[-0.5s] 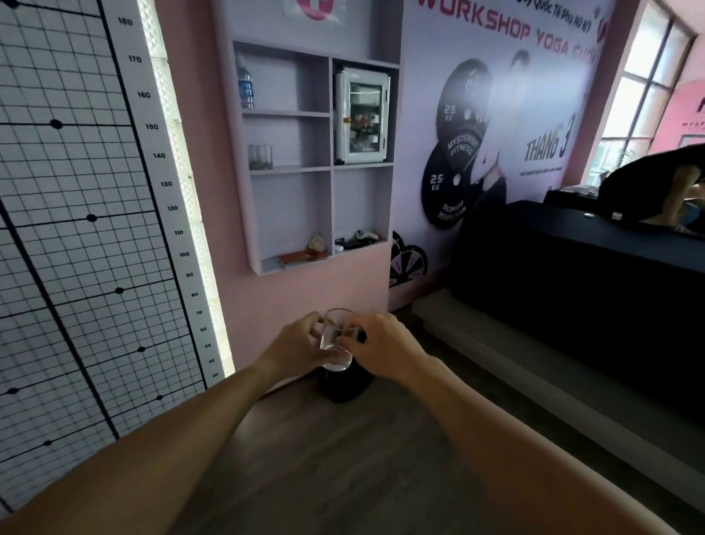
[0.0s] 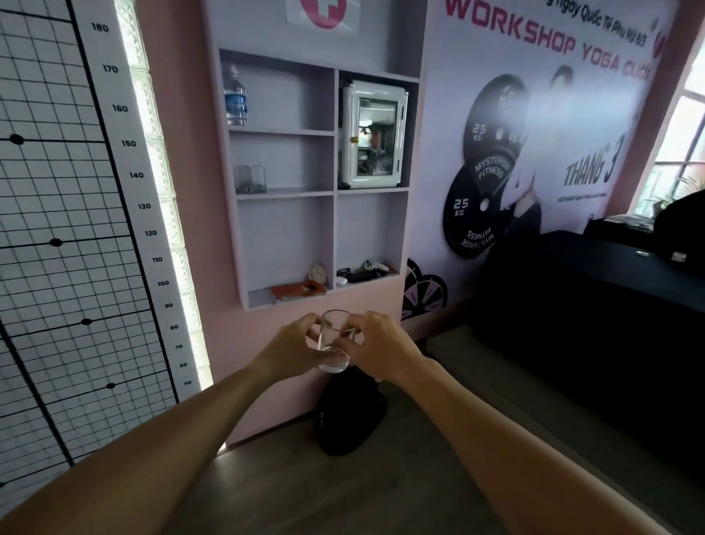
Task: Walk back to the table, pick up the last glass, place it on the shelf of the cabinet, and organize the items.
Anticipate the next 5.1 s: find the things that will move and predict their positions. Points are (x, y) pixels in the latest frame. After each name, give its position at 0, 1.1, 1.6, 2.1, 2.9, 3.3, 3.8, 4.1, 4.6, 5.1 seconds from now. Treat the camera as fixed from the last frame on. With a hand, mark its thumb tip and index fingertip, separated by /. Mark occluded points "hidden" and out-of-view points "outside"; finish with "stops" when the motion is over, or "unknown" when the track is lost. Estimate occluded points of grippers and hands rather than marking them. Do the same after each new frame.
clear drinking glass: (335, 341) (287, 200) (286, 178) (283, 177) (278, 173) stops
clear drinking glass: hidden (256, 176) (256, 176) (256, 176) (256, 176) (256, 176) (260, 176) (272, 175) (292, 175) (290, 172)
left hand: (346, 355)/(332, 327) (293, 208)/(281, 198) (292, 181)/(279, 178) (290, 178)/(275, 181) (282, 181)/(277, 183) (279, 183)/(275, 191) (267, 185)/(262, 188) (276, 187)/(270, 186) (294, 184)/(288, 184) (291, 184)/(286, 181)
right hand: (337, 337)/(340, 333) (288, 199)/(289, 199) (286, 174)/(287, 173) (281, 174)/(281, 168) (278, 171)/(276, 169) (277, 171)/(274, 171) (263, 175)/(261, 167) (272, 178)/(273, 170) (292, 175)/(292, 167) (290, 177)/(288, 164)

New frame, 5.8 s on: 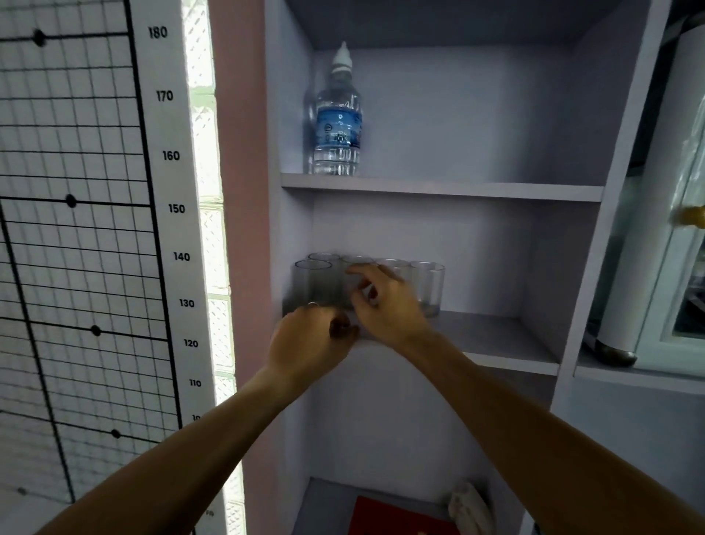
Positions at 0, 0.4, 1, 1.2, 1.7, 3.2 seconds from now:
clear drinking glass: (313, 285) (322, 293) (423, 302) (450, 303) (463, 293) (460, 289)
left hand: (354, 324)/(342, 337) (341, 326)/(331, 308) (434, 331)/(412, 316) (452, 331)/(438, 311) (468, 339)/(459, 305) (390, 312)/(384, 267)
right hand: (351, 289)/(346, 268) (329, 282)/(329, 281) (435, 296)/(432, 285) (457, 303)/(460, 277) (465, 301)/(476, 266) (431, 312)/(442, 263)

